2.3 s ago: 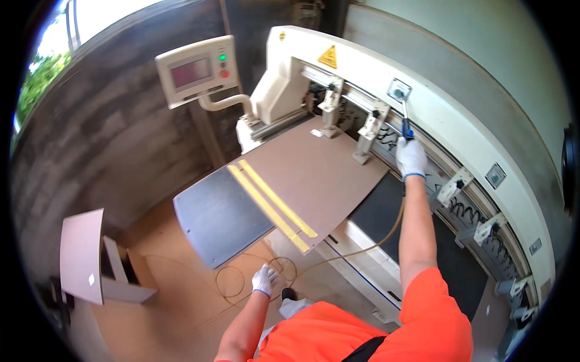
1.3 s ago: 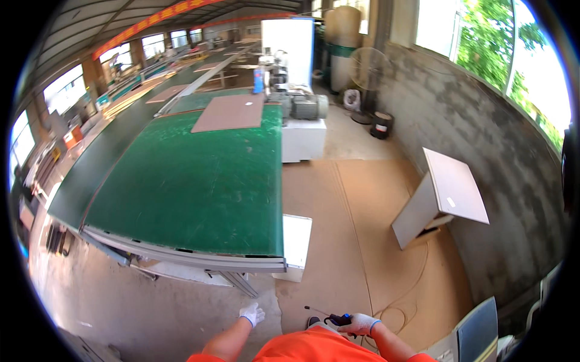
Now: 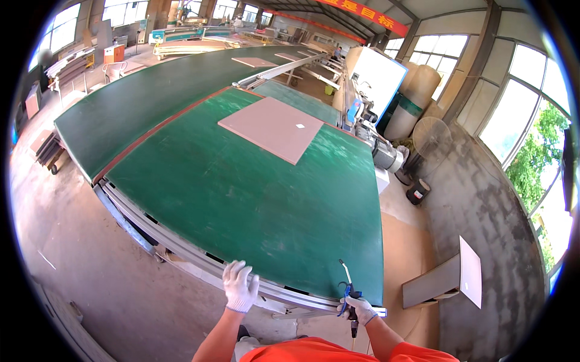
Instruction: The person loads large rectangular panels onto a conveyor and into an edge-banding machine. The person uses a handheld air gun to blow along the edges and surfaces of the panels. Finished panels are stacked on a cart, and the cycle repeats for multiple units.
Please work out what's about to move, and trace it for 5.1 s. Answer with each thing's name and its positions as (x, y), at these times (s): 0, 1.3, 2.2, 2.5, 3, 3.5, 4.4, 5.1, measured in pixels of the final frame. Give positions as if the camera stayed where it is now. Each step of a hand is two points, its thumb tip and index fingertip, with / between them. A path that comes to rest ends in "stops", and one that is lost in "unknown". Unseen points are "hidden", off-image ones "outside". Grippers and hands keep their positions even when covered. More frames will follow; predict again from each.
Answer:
blue air gun with hose: (351, 297) (354, 298) (319, 291) (222, 299) (261, 327) outside hidden hidden
left hand: (255, 278)/(249, 269) (260, 270)/(252, 259) (200, 241)/(194, 230) (181, 232)/(178, 220) (175, 230)/(172, 217) (213, 249)/(212, 237) (366, 359)/(363, 356) unknown
right hand: (348, 297)/(343, 302) (349, 298)/(344, 302) (311, 295)/(310, 299) (215, 306)/(222, 313) (249, 328)/(250, 336) outside unknown

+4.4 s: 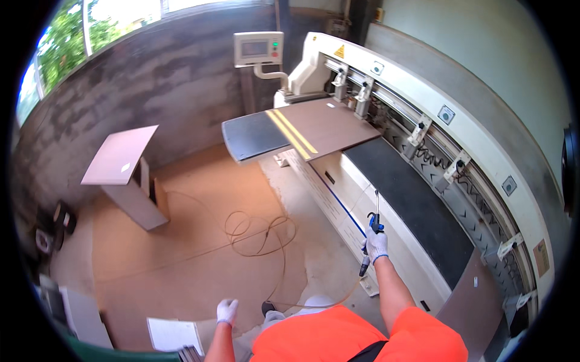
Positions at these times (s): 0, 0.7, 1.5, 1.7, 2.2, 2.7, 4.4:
blue air gun with hose: (375, 224) (367, 195) (375, 242) (394, 293) (435, 357) (456, 350) (141, 171)
brown panel with yellow tape strips: (322, 128) (325, 128) (349, 204) (387, 240) (458, 308) (477, 311) hidden
left hand: (238, 301)/(236, 301) (308, 167)/(309, 169) (273, 190)/(279, 194) (320, 203)/(325, 206) (428, 271)/(431, 268) (406, 321)/(406, 317) (183, 286)/(187, 288)
right hand: (368, 228)/(368, 234) (367, 193)/(360, 198) (370, 236)/(367, 239) (393, 285)/(391, 287) (438, 352)/(434, 352) (457, 343)/(455, 346) (137, 176)/(140, 180)

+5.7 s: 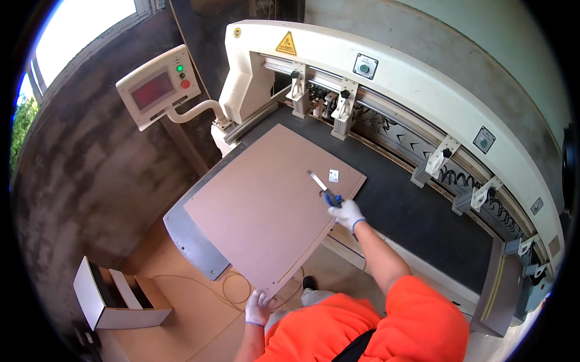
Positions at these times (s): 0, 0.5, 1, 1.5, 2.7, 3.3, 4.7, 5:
blue air gun with hose: (331, 197) (329, 195) (369, 113) (314, 202) (221, 358) (173, 343) outside hidden
brown panel with edge groove: (272, 204) (310, 129) (284, 133) (234, 169) hidden hidden hidden hidden
left hand: (256, 291)/(263, 289) (291, 236)/(293, 241) (293, 238)/(293, 242) (286, 236)/(290, 241) outside outside unknown
right hand: (327, 210)/(331, 210) (330, 202)/(335, 199) (364, 123)/(373, 124) (319, 210)/(326, 209) (229, 357)/(225, 350) (181, 345)/(179, 340) outside unknown

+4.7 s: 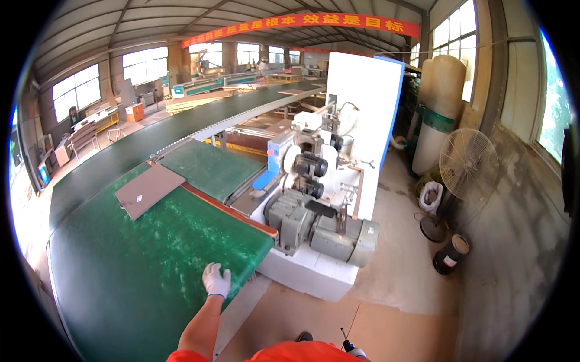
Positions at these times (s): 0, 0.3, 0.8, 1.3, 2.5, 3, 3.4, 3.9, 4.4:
blue air gun with hose: (348, 346) (353, 308) (347, 318) (314, 280) (311, 262) (296, 254) (287, 255) (284, 240) (265, 231)
large brown panel with corner holes: hidden (271, 135) (271, 135) (271, 135) (271, 135) (271, 135) (230, 196) (224, 208) (219, 208)
left hand: (228, 272)/(220, 267) (213, 272)/(202, 265) (193, 248)/(184, 245) (209, 234)/(201, 230) (208, 235)/(200, 230) (204, 220)/(194, 217) (200, 194)/(195, 193) (188, 192)/(178, 190) (176, 223)/(163, 222)
right hand: (343, 353)/(348, 353) (347, 319)/(350, 316) (341, 327)/(345, 328) (323, 283)/(327, 285) (307, 259)/(309, 263) (293, 259)/(296, 264) (284, 260)/(289, 261) (279, 242)/(282, 252) (260, 235)/(267, 237)

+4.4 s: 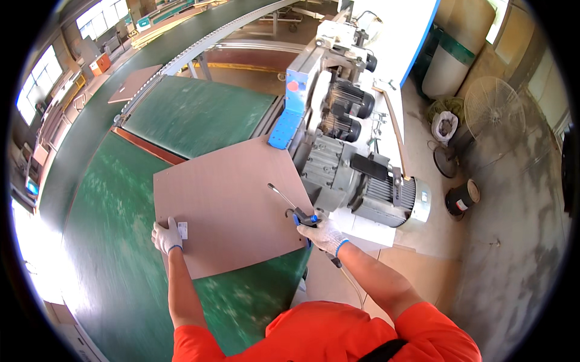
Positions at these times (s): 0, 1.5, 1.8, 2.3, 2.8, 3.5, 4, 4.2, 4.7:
blue air gun with hose: (304, 218) outside outside hidden hidden outside (268, 288) (282, 245) (247, 244)
large brown panel with corner holes: (232, 208) outside outside outside stops
left hand: (170, 219)/(154, 224) (463, 338)/(460, 340) outside outside outside outside (294, 342)/(287, 340) (262, 344)/(251, 344) (212, 333)/(194, 330)
right hand: (300, 229)/(307, 224) outside outside unknown

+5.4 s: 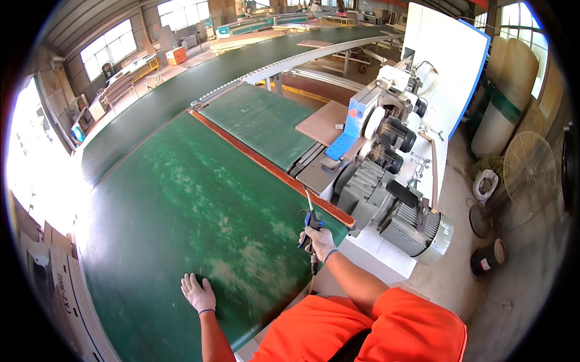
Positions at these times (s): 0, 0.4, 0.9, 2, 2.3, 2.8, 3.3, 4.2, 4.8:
blue air gun with hose: (313, 223) (350, 206) (355, 207) (350, 266) (347, 288) (354, 354) outside outside (345, 314)
small brown panel with white label: (327, 127) (327, 127) (327, 127) (349, 269) (346, 307) hidden hidden hidden hidden
left hand: (204, 281)/(191, 275) (211, 272)/(198, 266) (253, 181)/(243, 172) (276, 326)/(257, 332) (307, 320)/(304, 311) outside unknown
right hand: (307, 227)/(305, 231) (341, 209)/(343, 214) (349, 213)/(350, 220) (350, 271)/(350, 277) (348, 295)/(353, 299) (361, 358)/(364, 356) outside outside (354, 322)/(360, 312)

